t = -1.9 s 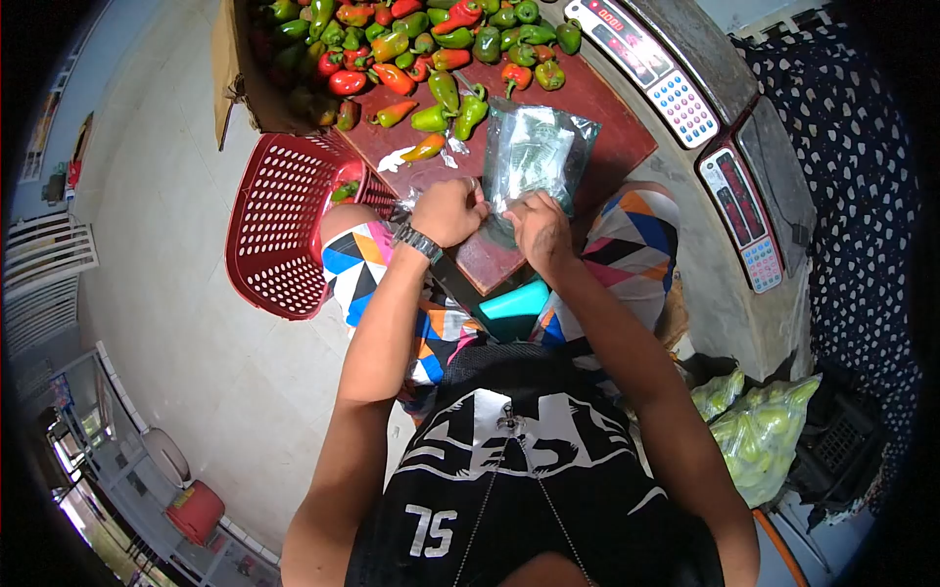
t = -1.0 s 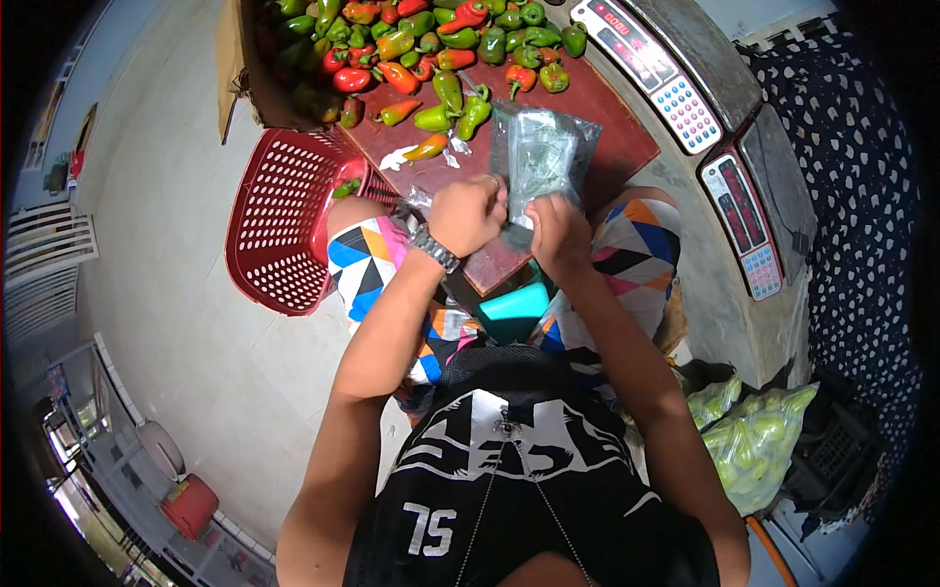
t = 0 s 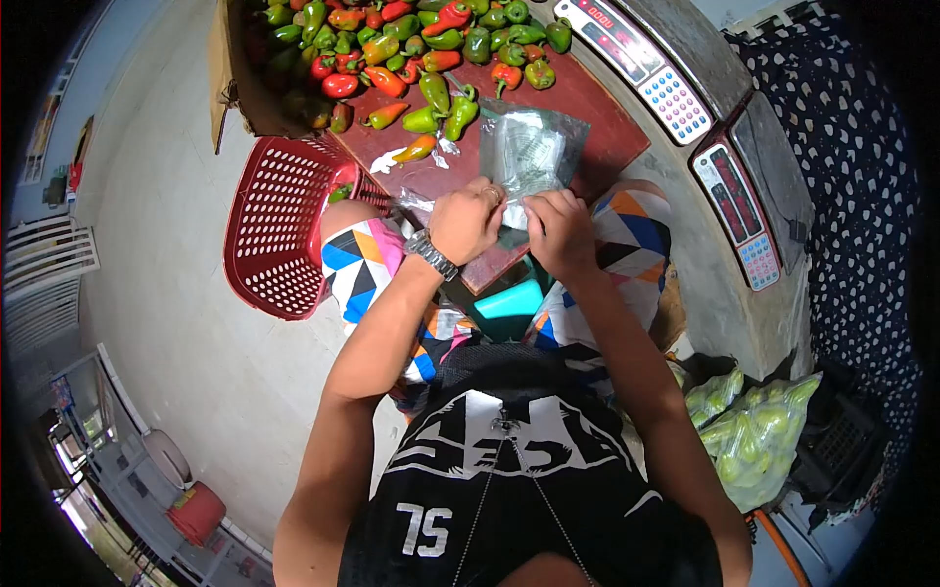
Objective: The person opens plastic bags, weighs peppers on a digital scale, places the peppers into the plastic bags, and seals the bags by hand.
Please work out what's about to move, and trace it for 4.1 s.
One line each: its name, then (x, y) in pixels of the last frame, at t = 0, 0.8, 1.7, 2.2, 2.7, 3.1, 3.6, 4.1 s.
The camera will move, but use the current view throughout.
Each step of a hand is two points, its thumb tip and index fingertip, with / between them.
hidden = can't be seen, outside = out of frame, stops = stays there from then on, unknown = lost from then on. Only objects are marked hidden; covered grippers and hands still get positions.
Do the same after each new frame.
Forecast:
clear plastic bag: hidden (517, 212) (542, 213) (483, 213) (487, 185) (494, 174) (514, 162) (474, 195)
left hand: (501, 210)/(500, 202) (510, 227)/(492, 218) (528, 221)/(495, 199) (444, 169)/(449, 172) (380, 158)/(386, 164) (371, 159)/(377, 160) (407, 157)/(408, 160) (446, 167)/(442, 166)
right hand: (528, 215)/(531, 203) (529, 209)/(539, 207) (592, 187)/(592, 193) (525, 203)/(527, 198) (609, 171)/(604, 183) (641, 167)/(631, 172) (653, 150)/(660, 156) (454, 149)/(459, 151)

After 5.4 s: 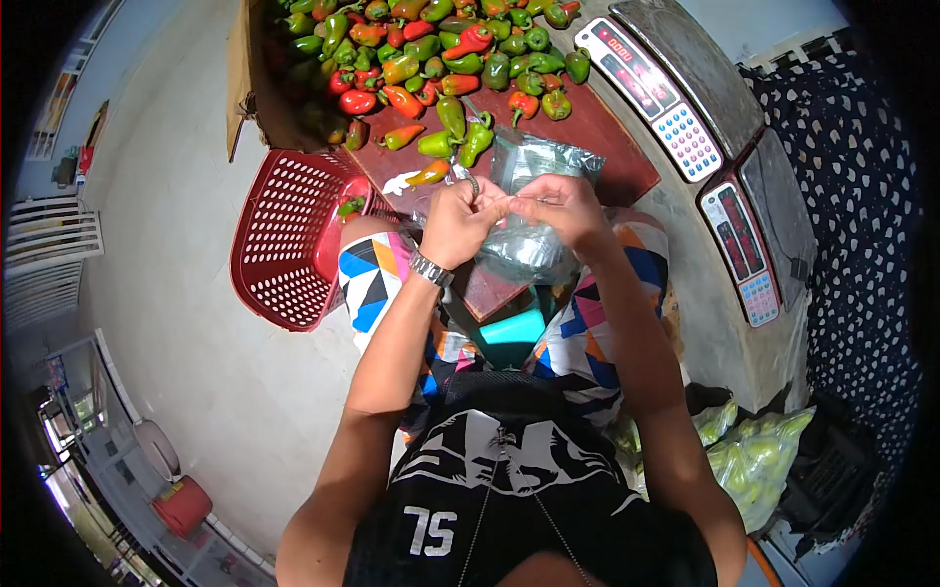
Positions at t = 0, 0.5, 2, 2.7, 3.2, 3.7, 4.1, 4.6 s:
clear plastic bag: (502, 235) (513, 237) (523, 236) (519, 233) (512, 213) (511, 199) (522, 199) (528, 205)
left hand: (509, 200)/(502, 208) (519, 204)/(518, 203) (523, 212)/(520, 221) (513, 200)/(507, 209) (489, 193)/(479, 197) (430, 181)/(434, 173) (453, 167)/(462, 160) (485, 189)/(487, 193)
right hand: (515, 201)/(516, 197) (527, 194)/(530, 197) (546, 196)/(552, 200) (540, 196)/(544, 199) (539, 160)/(540, 166) (602, 158)/(591, 163) (602, 170)/(599, 180) (583, 186)/(585, 180)

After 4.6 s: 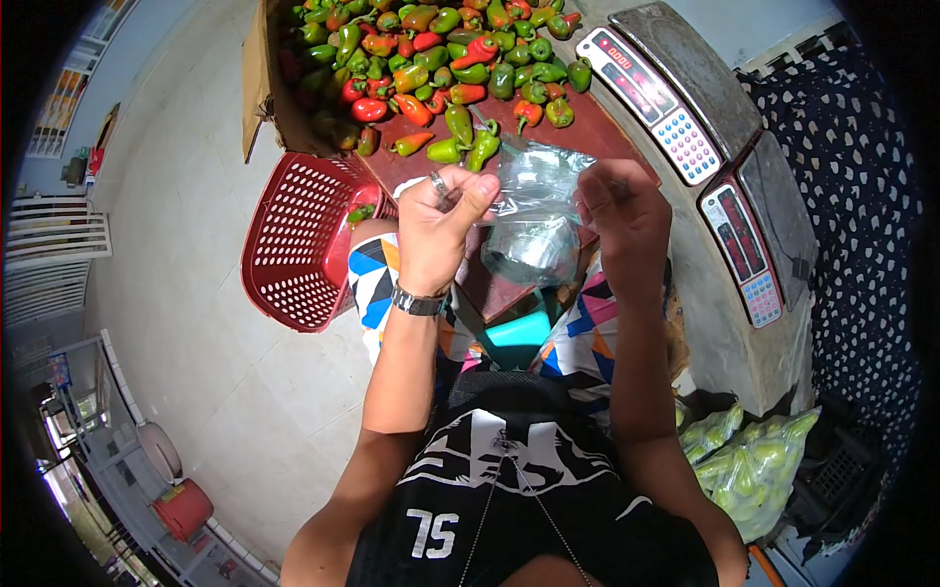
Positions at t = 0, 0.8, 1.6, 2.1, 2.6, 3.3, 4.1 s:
clear plastic bag: (532, 200) (494, 199) (513, 217) (521, 212) (542, 238) (517, 244) (491, 262)
left hand: (491, 185)/(493, 189) (422, 186)/(403, 179) (521, 212)/(534, 213) (527, 216)/(534, 220) (547, 253)/(535, 252) (466, 229)/(464, 241) (468, 245)/(453, 254)
right hand: (582, 181)/(584, 176) (575, 188)/(581, 179) (568, 227)/(572, 219) (560, 245)/(567, 227) (555, 247)/(562, 237) (565, 242)/(583, 230) (538, 252)/(545, 246)

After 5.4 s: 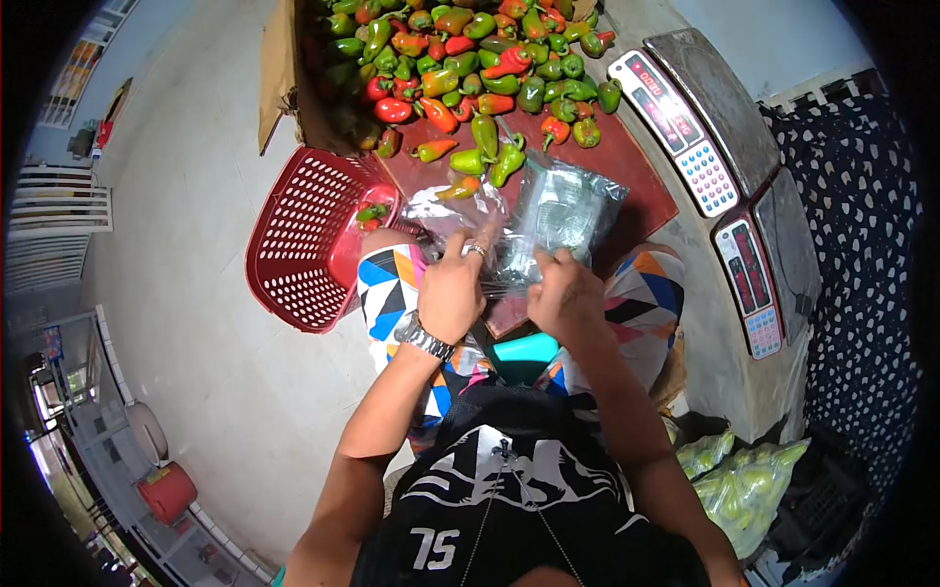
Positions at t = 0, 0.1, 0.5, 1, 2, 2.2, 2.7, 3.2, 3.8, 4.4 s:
clear plastic bag: (473, 235) (474, 232) (461, 237) (451, 233) (463, 237) (463, 235) (460, 235) (452, 231) stops
orange-red pepper: (438, 114) (438, 114) (438, 114) (435, 112) (482, 140) (474, 159) (516, 152) (531, 134) (549, 113) (528, 131)
green pepper with orange patch: hidden hidden hidden hidden hidden hidden hidden hidden (522, 70) (496, 109)
left hand: (467, 282)/(491, 227) (467, 281)/(486, 248) (489, 275)/(499, 249) stops
right hand: (539, 282)/(541, 239) (542, 264)/(550, 245) (510, 140)/(513, 135) (428, 123)/(427, 105) (491, 138)/(477, 121) (472, 154)/(463, 150) (499, 127)/(501, 132) (511, 31)/(542, 23) (515, 82)/(521, 90) (511, 11)/(515, 1)

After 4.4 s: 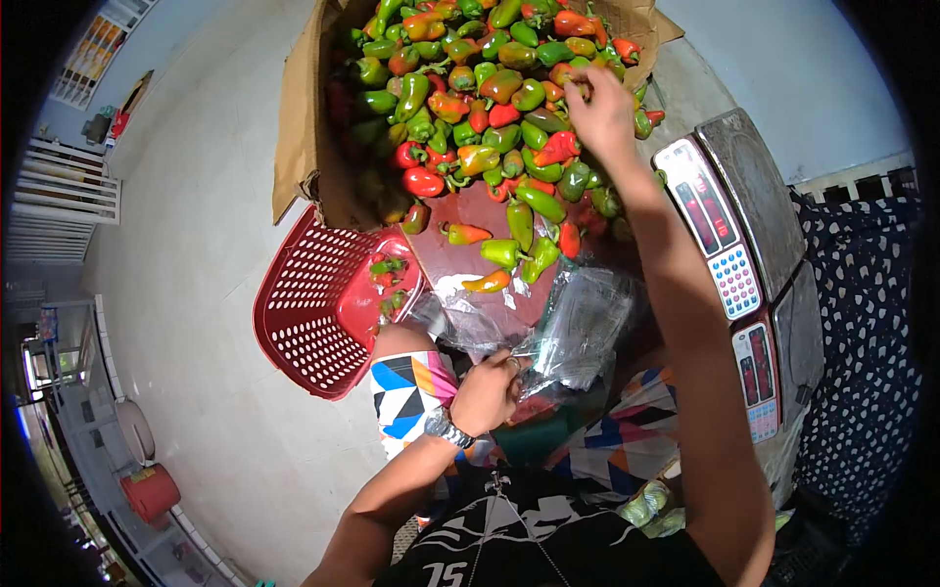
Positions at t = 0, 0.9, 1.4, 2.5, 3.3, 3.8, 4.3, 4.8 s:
clear plastic bag: (473, 329) (481, 327) (476, 329) (485, 328) (492, 329) (493, 330) (497, 327) (501, 321)
green pepper with orange patch: (540, 203) (540, 203) (540, 203) (540, 208) (633, 197) (650, 222) (677, 213) (764, 213)
dark green pepper: (579, 85) (595, 109) (570, 189) hidden (651, 239) (655, 258) (675, 251) (721, 242)
right hand: (568, 87)/(573, 74) (611, 91)/(569, 94) (556, 200)/(561, 175) (541, 228)/(555, 200) (652, 190)/(616, 191) (661, 209)/(638, 208) (694, 195)/(673, 195) (752, 189)/(779, 202)

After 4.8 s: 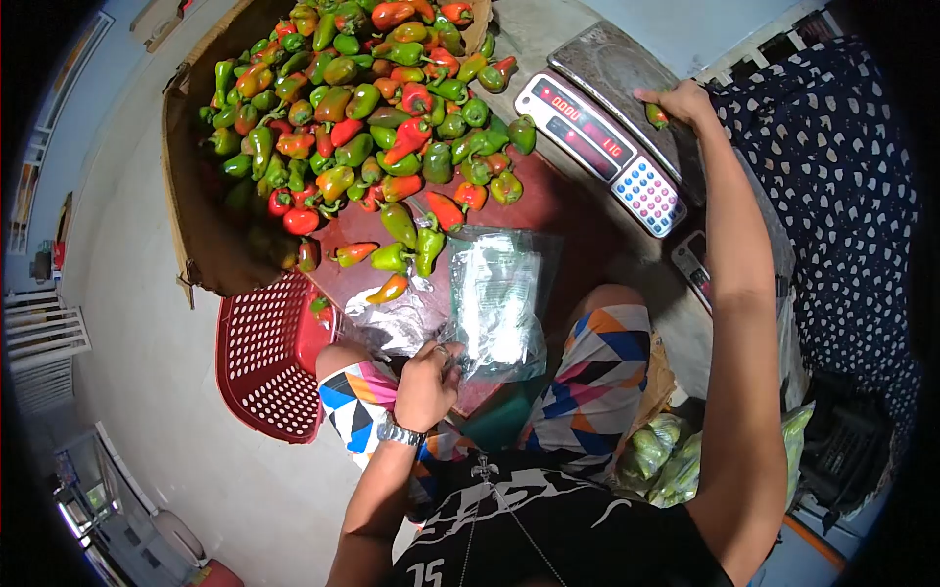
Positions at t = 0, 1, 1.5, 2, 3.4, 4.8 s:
orange-red pepper: (444, 211) (444, 211) (444, 211) hidden hidden (462, 198)
dark green pepper: (613, 162) (684, 129) (677, 122) stops
small light green pepper: (389, 258) (389, 258) (389, 258) (389, 258) (378, 260) (449, 223)
right hand: (635, 94)/(676, 97) (672, 104)/(685, 109) (691, 85)/(718, 83) (441, 228)/(428, 206) (385, 260)/(389, 247) (432, 234)/(458, 222)

